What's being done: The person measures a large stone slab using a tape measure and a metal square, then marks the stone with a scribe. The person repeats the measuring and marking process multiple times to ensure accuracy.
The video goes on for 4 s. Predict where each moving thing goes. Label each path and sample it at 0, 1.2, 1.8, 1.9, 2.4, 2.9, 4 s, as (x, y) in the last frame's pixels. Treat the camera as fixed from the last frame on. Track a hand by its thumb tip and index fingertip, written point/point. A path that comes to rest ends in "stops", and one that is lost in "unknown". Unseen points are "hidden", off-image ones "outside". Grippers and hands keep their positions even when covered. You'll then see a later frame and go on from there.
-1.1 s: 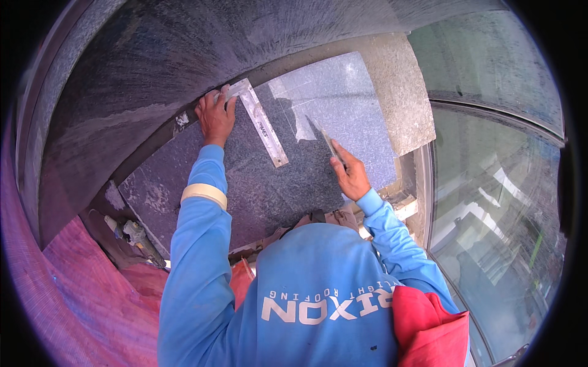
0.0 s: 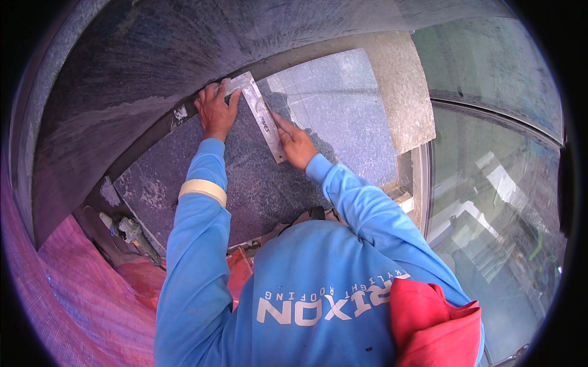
L-shaped metal square: (260, 111) (257, 115) (259, 110) (259, 112) (218, 158) (223, 166) (221, 172)
knife-like metal scribe: (275, 122) (279, 140) (277, 124) (288, 149) (341, 144) (263, 186) (263, 186)
left hand: (239, 92)/(228, 80) (237, 95)/(226, 82) (238, 92)/(227, 79) (238, 92)/(227, 79) (191, 148)/(181, 138) (193, 155)/(183, 143) (311, 250)/(305, 244)
right hand: (280, 132)/(274, 117) (283, 147)/(277, 133) (280, 134)/(275, 119) (292, 153)/(287, 138) (340, 158)/(343, 132) (276, 183)/(276, 147) (402, 175)/(399, 165)

